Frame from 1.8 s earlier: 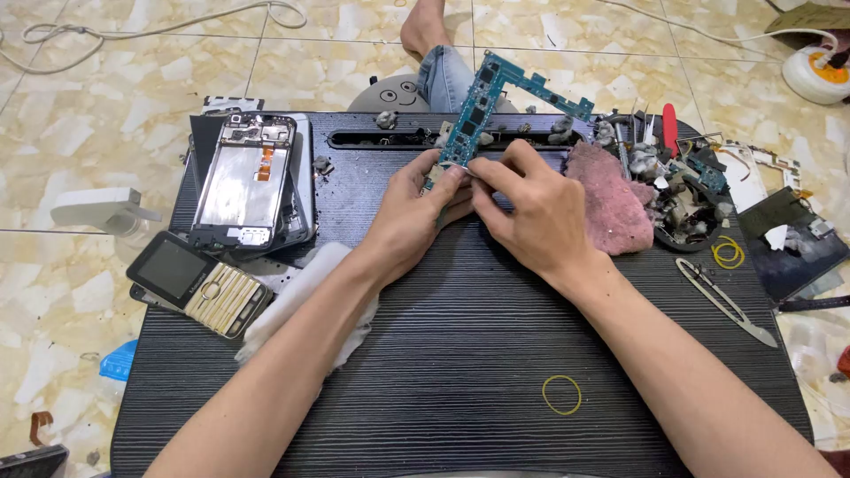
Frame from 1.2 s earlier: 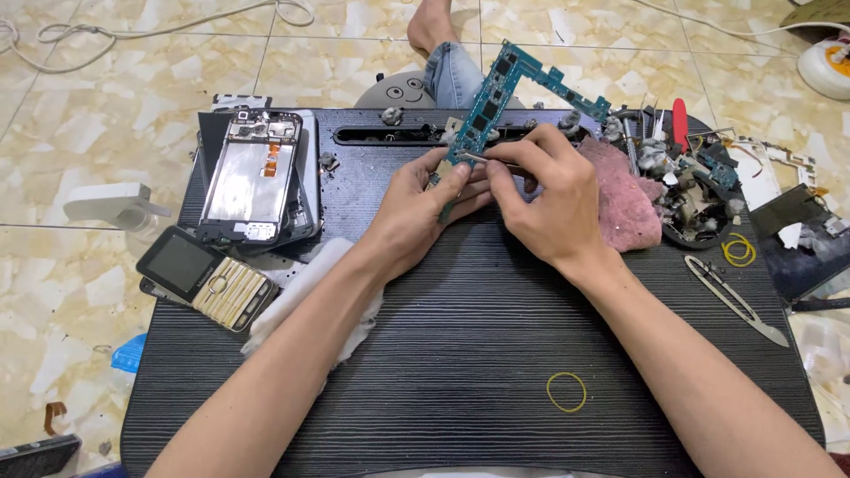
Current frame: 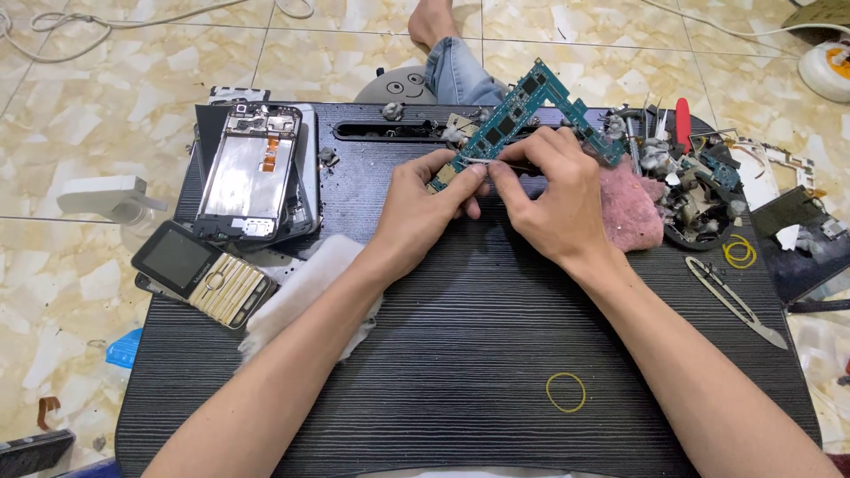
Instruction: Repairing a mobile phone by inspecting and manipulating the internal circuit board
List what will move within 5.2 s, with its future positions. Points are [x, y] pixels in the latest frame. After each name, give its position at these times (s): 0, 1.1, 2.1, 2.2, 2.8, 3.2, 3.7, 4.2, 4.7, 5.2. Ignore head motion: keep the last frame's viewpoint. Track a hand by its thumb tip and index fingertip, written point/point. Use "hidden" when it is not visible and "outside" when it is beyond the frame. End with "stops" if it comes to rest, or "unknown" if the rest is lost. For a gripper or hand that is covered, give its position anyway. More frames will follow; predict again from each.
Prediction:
teal L-shaped circuit board: [509, 117] [525, 128] [486, 200] [488, 201] [486, 200] [478, 198] [476, 197] [464, 193] stops
metal tweezers: [487, 162] [488, 167] [485, 157] [484, 158] [481, 158] [474, 158] [474, 155] [467, 160] [473, 152] [471, 154]
left hand: [482, 164]/[484, 169] [483, 180]/[484, 173] [469, 153]/[449, 134] [474, 156]/[455, 136] [474, 154]/[459, 133] [466, 153]/[453, 138] [464, 152]/[454, 131] [453, 151]/[435, 141] [456, 153]/[438, 141] [449, 154]/[432, 148]
right hand: [492, 161]/[499, 163] [492, 165]/[508, 167] [496, 162]/[497, 164] [495, 162]/[496, 165] [487, 164]/[494, 170] [481, 163]/[490, 174] [478, 158]/[492, 174] [467, 165]/[490, 178] [477, 154]/[489, 177] [474, 162]/[495, 175]

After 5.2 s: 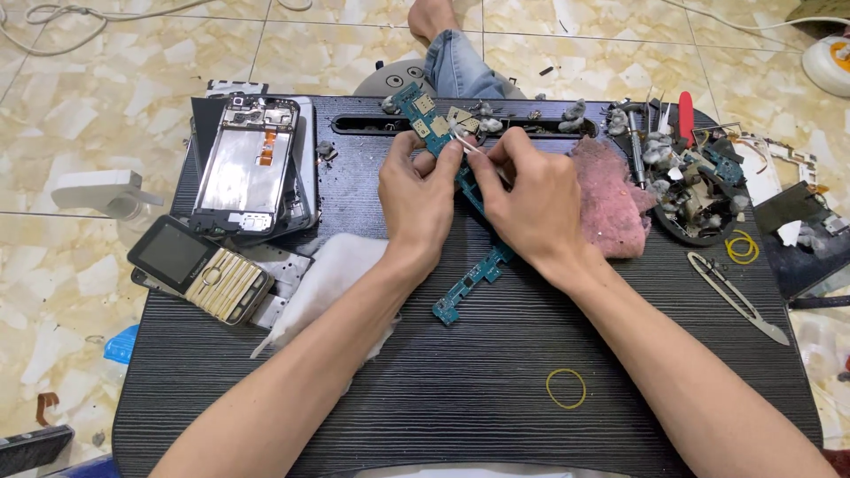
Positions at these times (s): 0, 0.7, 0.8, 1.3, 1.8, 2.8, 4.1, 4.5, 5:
left hand: [447, 147]/[430, 141] [453, 143]/[441, 139] [451, 143]/[439, 140] [448, 141]/[433, 139] [450, 142]/[434, 139] [467, 135]/[448, 113] [464, 136]/[445, 117] [466, 134]/[449, 114] [474, 132]/[450, 111]

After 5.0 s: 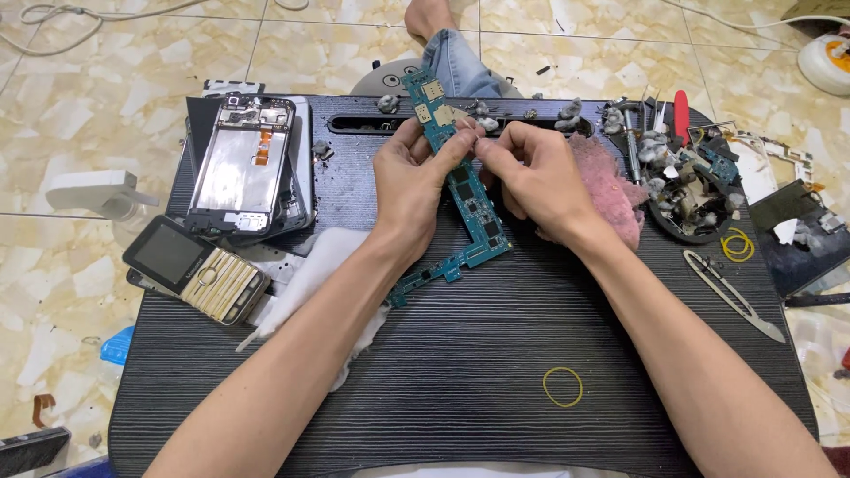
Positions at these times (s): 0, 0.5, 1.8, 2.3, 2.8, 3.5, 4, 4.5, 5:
left hand: [472, 130]/[448, 110] [473, 134]/[455, 105] [473, 122]/[455, 95] [473, 128]/[454, 90] [471, 135]/[449, 95] [477, 130]/[460, 94] [474, 128]/[460, 93] [464, 113]/[454, 103] [450, 109]/[446, 112]
right hand: [477, 141]/[491, 172] [473, 145]/[487, 172] [477, 149]/[497, 162] [478, 145]/[497, 160] [473, 151]/[495, 166] [482, 140]/[498, 161] [477, 149]/[499, 164] [485, 131]/[496, 153] [486, 140]/[495, 158]

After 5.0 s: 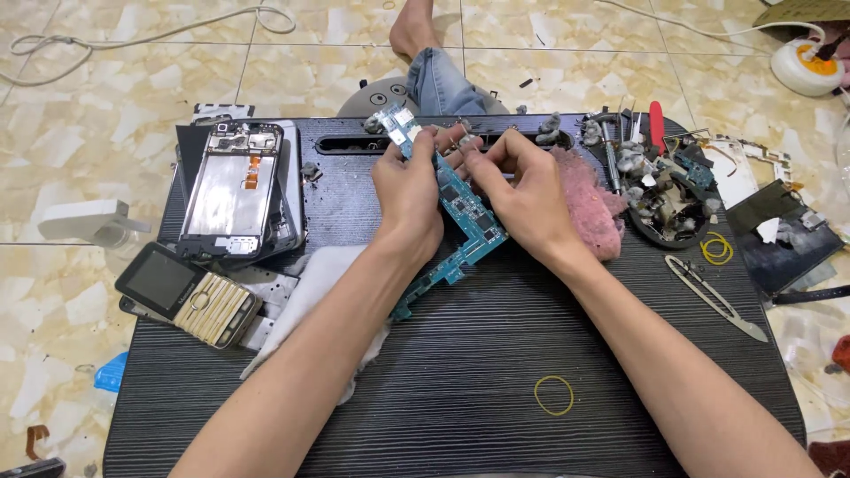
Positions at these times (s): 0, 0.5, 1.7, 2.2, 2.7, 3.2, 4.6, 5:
teal L-shaped circuit board: [456, 197] [465, 191] [476, 164] [451, 156] [440, 161] [438, 162] [445, 160] [445, 161]
metal tweezers: [474, 150] [490, 154] [524, 135] [501, 161] [463, 159] stops
left hand: [430, 126]/[427, 127] [434, 116]/[457, 116] [498, 180]/[475, 146] [455, 184]/[438, 143] [461, 173]/[427, 155] [452, 170]/[425, 154] [460, 176]/[422, 169] [461, 178]/[424, 168]
right hand: [466, 154]/[476, 171] [475, 153]/[492, 159] [494, 142]/[513, 138] [497, 136]/[489, 145] [472, 168]/[457, 159] [472, 171]/[457, 164] [470, 158]/[468, 177] [466, 161]/[467, 177]

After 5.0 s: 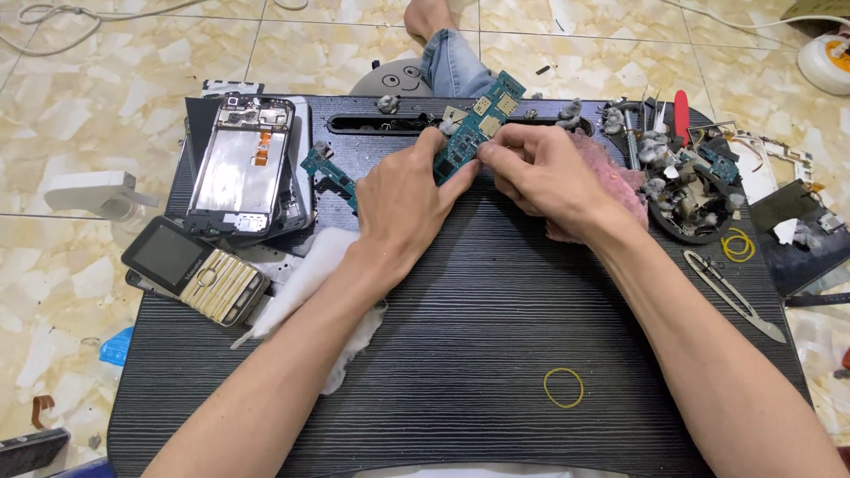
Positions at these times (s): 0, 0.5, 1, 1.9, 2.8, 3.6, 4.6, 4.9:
metal tweezers: [482, 145] [482, 144] [482, 142] [482, 148] [485, 147] [502, 147] stops

